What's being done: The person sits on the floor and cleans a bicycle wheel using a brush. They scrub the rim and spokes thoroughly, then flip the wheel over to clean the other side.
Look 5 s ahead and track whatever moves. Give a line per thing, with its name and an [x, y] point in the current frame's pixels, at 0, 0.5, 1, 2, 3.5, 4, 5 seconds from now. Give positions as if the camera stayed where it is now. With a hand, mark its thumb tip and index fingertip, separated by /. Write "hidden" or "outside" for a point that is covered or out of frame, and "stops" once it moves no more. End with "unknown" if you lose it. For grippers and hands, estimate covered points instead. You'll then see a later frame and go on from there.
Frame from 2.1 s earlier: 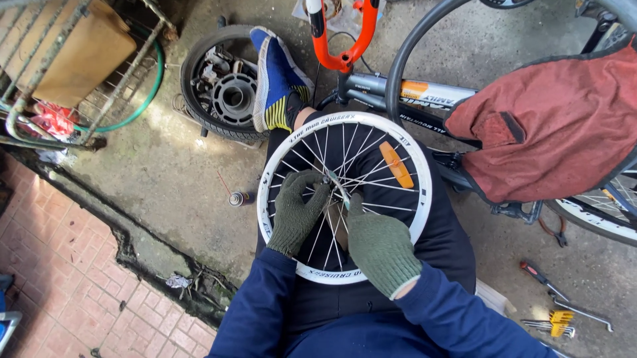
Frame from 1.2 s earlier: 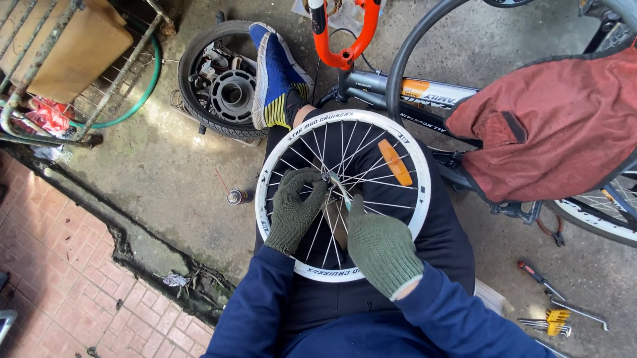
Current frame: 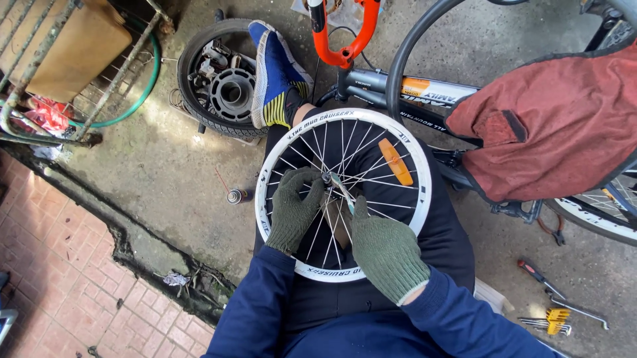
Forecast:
white and teal toothbrush: [344, 192] [341, 190] [332, 186] [337, 186] [334, 186] [329, 180] [344, 194]
right hand: [361, 241]/[362, 197] [361, 238]/[357, 194] [328, 214]/[351, 194] [349, 224]/[356, 195] [337, 218]/[353, 190] [333, 207]/[348, 189] [360, 234]/[362, 198]

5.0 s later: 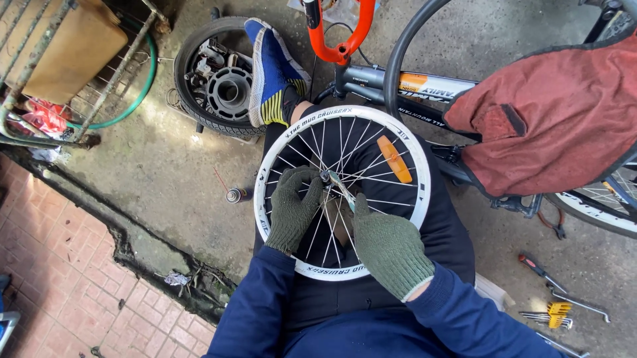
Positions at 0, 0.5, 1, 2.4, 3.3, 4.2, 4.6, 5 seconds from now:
white and teal toothbrush: [344, 191] [337, 185] [328, 179] [332, 180] [344, 194] [332, 179] [341, 190] [342, 194]
right hand: [361, 231]/[363, 195] [353, 222]/[355, 188] [331, 205]/[348, 188] [335, 208]/[348, 188] [363, 238]/[362, 198] [340, 211]/[351, 184] [358, 232]/[360, 194] [359, 237]/[355, 195]

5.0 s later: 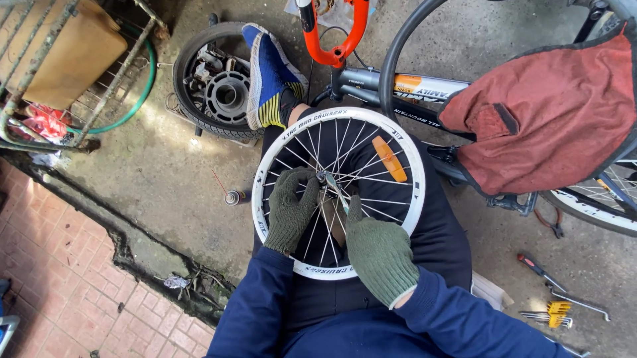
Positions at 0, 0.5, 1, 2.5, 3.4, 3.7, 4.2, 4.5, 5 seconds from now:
white and teal toothbrush: [340, 195] [341, 192] [339, 188] [335, 183] [341, 190] [332, 180] [334, 181] [346, 200] [390, 240]
right hand: [357, 238]/[353, 196] [361, 239]/[357, 193] [358, 232]/[354, 190] [344, 219]/[349, 199] [352, 231]/[354, 195] [333, 212]/[344, 190] [357, 234]/[356, 190] [372, 238]/[363, 200] [421, 262]/[411, 235]

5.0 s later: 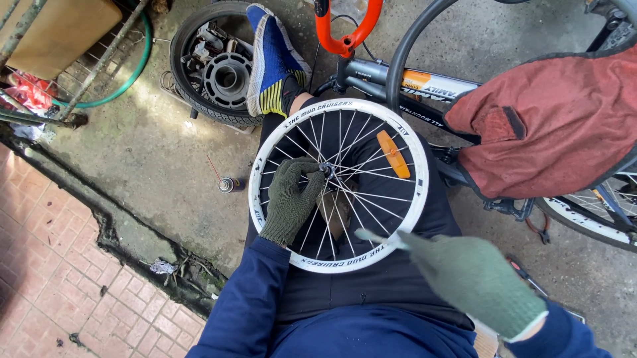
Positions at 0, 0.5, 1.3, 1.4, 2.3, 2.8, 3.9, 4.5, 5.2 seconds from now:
white bicycle wheel with orange reflector: [338, 185] [336, 186] [329, 186] [328, 186] [302, 122] [306, 139] [322, 137] [317, 135] [310, 137]
white and teal toothbrush: [385, 240] [425, 225] [447, 200] [455, 181] [404, 157] [329, 139] [352, 111] [349, 138] [338, 143]
left hand: [320, 177]/[315, 170] [320, 177]/[313, 169] [400, 247]/[396, 205] [401, 242]/[395, 214] [354, 183]/[337, 167] [350, 197]/[339, 173] [376, 206]/[356, 194] [368, 204]/[353, 172] [373, 202]/[360, 167]
right hand: [416, 263]/[406, 235] [456, 248]/[444, 231] [465, 234]/[460, 219] [464, 225]/[464, 208] [404, 210]/[407, 173] [330, 179]/[350, 167] [357, 149]/[377, 149] [378, 174]/[370, 144] [348, 166]/[339, 134]

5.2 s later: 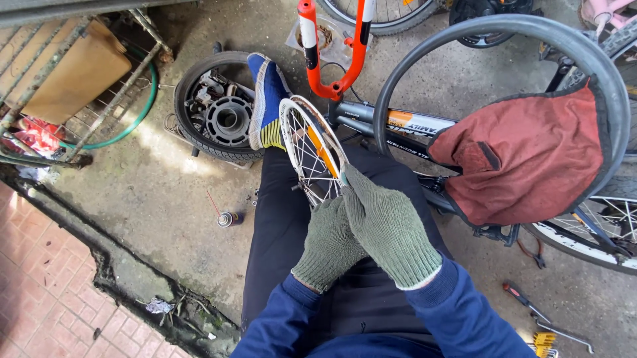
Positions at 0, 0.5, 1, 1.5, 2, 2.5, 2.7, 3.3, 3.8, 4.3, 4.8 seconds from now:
white bicycle wheel with orange reflector: [315, 164] [316, 163] [319, 164] [295, 148] [287, 155] [323, 211] [324, 206] [324, 192] [328, 183] [302, 181] [287, 174]
white and teal toothbrush: [340, 169] [340, 165] [351, 187] [365, 204] [417, 184] [365, 207] [376, 197] [396, 191] [396, 183] [378, 181] [365, 172]
left hand: [372, 225]/[360, 192] [368, 219]/[356, 188] [363, 217]/[351, 190] [323, 215]/[312, 190] [241, 228]/[266, 178] [268, 217]/[302, 184] [273, 200]/[304, 179] [287, 182]/[305, 157] [374, 179]/[361, 142] [310, 125]/[293, 136] [274, 104]/[255, 129]
right hand: [349, 189]/[341, 162] [346, 199]/[345, 171] [357, 225]/[353, 199] [389, 246]/[377, 215] [433, 212]/[435, 182] [401, 219]/[387, 193] [413, 214]/[401, 186] [429, 210]/[419, 187] [415, 209]/[421, 190] [399, 204]/[402, 187] [385, 193]/[387, 174]

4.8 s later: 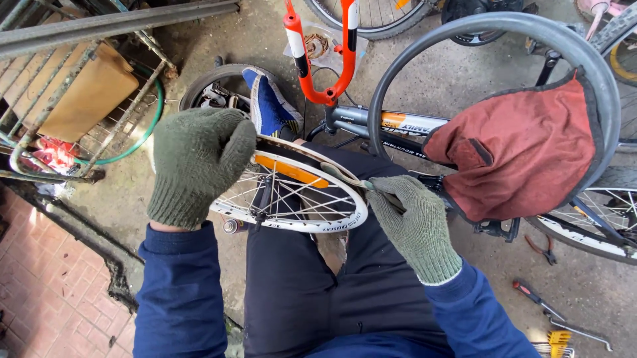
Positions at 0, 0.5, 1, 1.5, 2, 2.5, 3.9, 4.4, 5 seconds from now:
white bicycle wheel with orange reflector: [271, 187] [267, 185] [261, 185] [259, 186] stops
white and teal toothbrush: [351, 180] [349, 180] [349, 184] [353, 185] [362, 193] [363, 198] [344, 183] [336, 179] [338, 181]
left hand: [253, 122]/[239, 147] [238, 121]/[231, 146] [217, 115]/[212, 144] [217, 118]/[214, 145] [199, 120]/[197, 149] [198, 122]/[192, 151] [202, 124]/[198, 154] [210, 127]/[202, 154] [208, 130]/[199, 156]
right hand: [372, 199]/[373, 181] [371, 198]/[372, 178] [367, 203]/[369, 187] [370, 201]/[373, 189] [367, 216]/[377, 189] [371, 215]/[382, 202] [368, 206]/[365, 185] [355, 195]/[361, 184] [349, 199]/[361, 184]

